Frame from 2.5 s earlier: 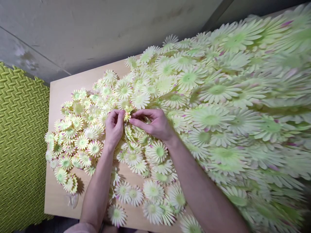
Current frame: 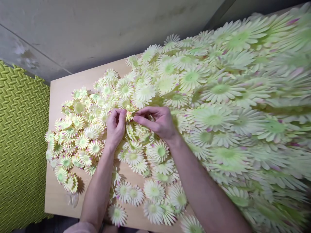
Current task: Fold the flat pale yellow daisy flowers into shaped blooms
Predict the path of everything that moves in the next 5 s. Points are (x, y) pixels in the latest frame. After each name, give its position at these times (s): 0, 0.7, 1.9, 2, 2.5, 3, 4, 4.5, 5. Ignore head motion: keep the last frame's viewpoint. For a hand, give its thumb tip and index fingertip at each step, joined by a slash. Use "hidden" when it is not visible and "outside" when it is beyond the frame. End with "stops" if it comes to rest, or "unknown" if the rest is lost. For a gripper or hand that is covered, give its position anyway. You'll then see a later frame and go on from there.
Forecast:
left hand: (126, 110)/(125, 118) (124, 111)/(125, 117) (129, 111)/(129, 117) (130, 112)/(129, 116) (130, 111)/(129, 116) (129, 112)/(129, 115) (132, 112)/(131, 118) stops
right hand: (133, 121)/(134, 119) (143, 115)/(143, 117) (133, 119)/(133, 117) (133, 119)/(133, 117) (134, 117)/(133, 116) (134, 119)/(133, 117) (134, 116)/(133, 117) stops

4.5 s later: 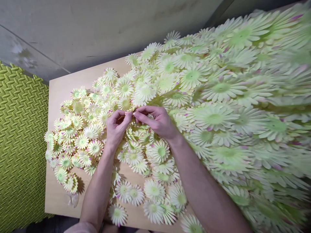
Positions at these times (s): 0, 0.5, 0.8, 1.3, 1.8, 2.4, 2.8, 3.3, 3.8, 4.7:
stack of flat pale yellow daisy layers: (132, 113) (132, 114) (131, 114) (132, 113) (133, 112) (124, 110) (130, 113) (132, 112) stops
left hand: (132, 113)/(129, 120) (133, 114)/(130, 119) (133, 114)/(130, 119) (133, 114)/(130, 119) (136, 116)/(132, 116) (117, 108)/(117, 113) (127, 111)/(129, 111) (132, 113)/(131, 111) (137, 118)/(133, 112) (127, 113)/(130, 112)
right hand: (134, 116)/(133, 119) (135, 116)/(133, 119) (134, 117)/(133, 119) (134, 116)/(133, 119) (135, 117)/(133, 119) (172, 96)/(167, 114) (134, 118)/(133, 116) (134, 118)/(133, 114) (136, 116)/(133, 115) (136, 115)/(133, 115)

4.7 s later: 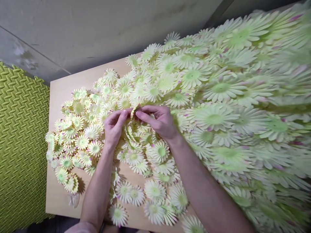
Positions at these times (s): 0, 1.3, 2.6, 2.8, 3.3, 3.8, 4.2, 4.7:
left hand: (127, 114)/(130, 112) (133, 116)/(134, 112) (123, 111)/(124, 114) (129, 113)/(130, 116) stops
right hand: (136, 116)/(133, 115) (135, 119)/(133, 116) (140, 115)/(147, 122) (134, 118)/(135, 119) (135, 118)/(134, 118) (135, 118)/(134, 119) (135, 117)/(133, 115) (135, 117)/(133, 117)

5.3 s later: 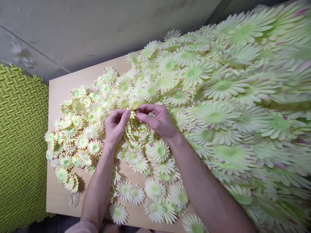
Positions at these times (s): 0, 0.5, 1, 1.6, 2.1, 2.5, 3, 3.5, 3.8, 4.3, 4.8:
stack of flat pale yellow daisy layers: (133, 115) (131, 112) (123, 116) (134, 115) (127, 110) (129, 115) (136, 114) (137, 115) (136, 113) (137, 113) (134, 115)
left hand: (130, 112)/(131, 115) (124, 110)/(125, 115) (118, 110)/(115, 114) (134, 114)/(133, 115) (122, 111)/(123, 113) (120, 113)/(124, 115) (134, 116)/(133, 110) (135, 117)/(136, 111) (137, 120)/(135, 110) (136, 118)/(136, 110) (132, 114)/(132, 112)
right hand: (135, 116)/(134, 117) (139, 117)/(140, 119) (143, 111)/(147, 117) (138, 116)/(136, 116) (160, 99)/(158, 112) (139, 115)/(143, 124) (138, 115)/(136, 114) (139, 113)/(136, 114) (140, 113)/(137, 114) (139, 115)/(137, 114) (137, 115)/(134, 113)

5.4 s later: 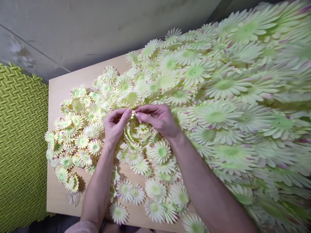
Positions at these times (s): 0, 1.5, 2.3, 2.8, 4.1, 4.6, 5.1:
right hand: (136, 117)/(133, 114) (138, 115)/(139, 116) (138, 115)/(137, 116) (139, 115)/(138, 116) (138, 115)/(138, 115) (170, 97)/(168, 113) (139, 114)/(139, 115)

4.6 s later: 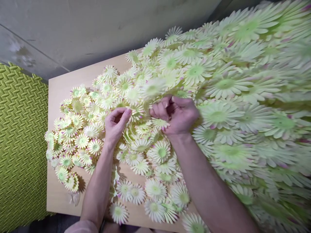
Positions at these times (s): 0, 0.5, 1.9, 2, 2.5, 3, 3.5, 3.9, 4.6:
left hand: (131, 111)/(131, 114) (135, 113)/(134, 115) (131, 112)/(131, 113) (131, 112)/(129, 113) (136, 114)/(136, 114) (119, 111)/(118, 107) (84, 124)/(79, 113) (41, 142)/(36, 133) (163, 212)/(168, 205)
right hand: (170, 96)/(168, 113) (140, 113)/(139, 114) (147, 110)/(146, 110) (144, 111)/(143, 110) (140, 114)/(139, 114) (191, 88)/(187, 84) (116, 225)/(105, 202) (116, 175)/(105, 168) (67, 193)/(71, 186)

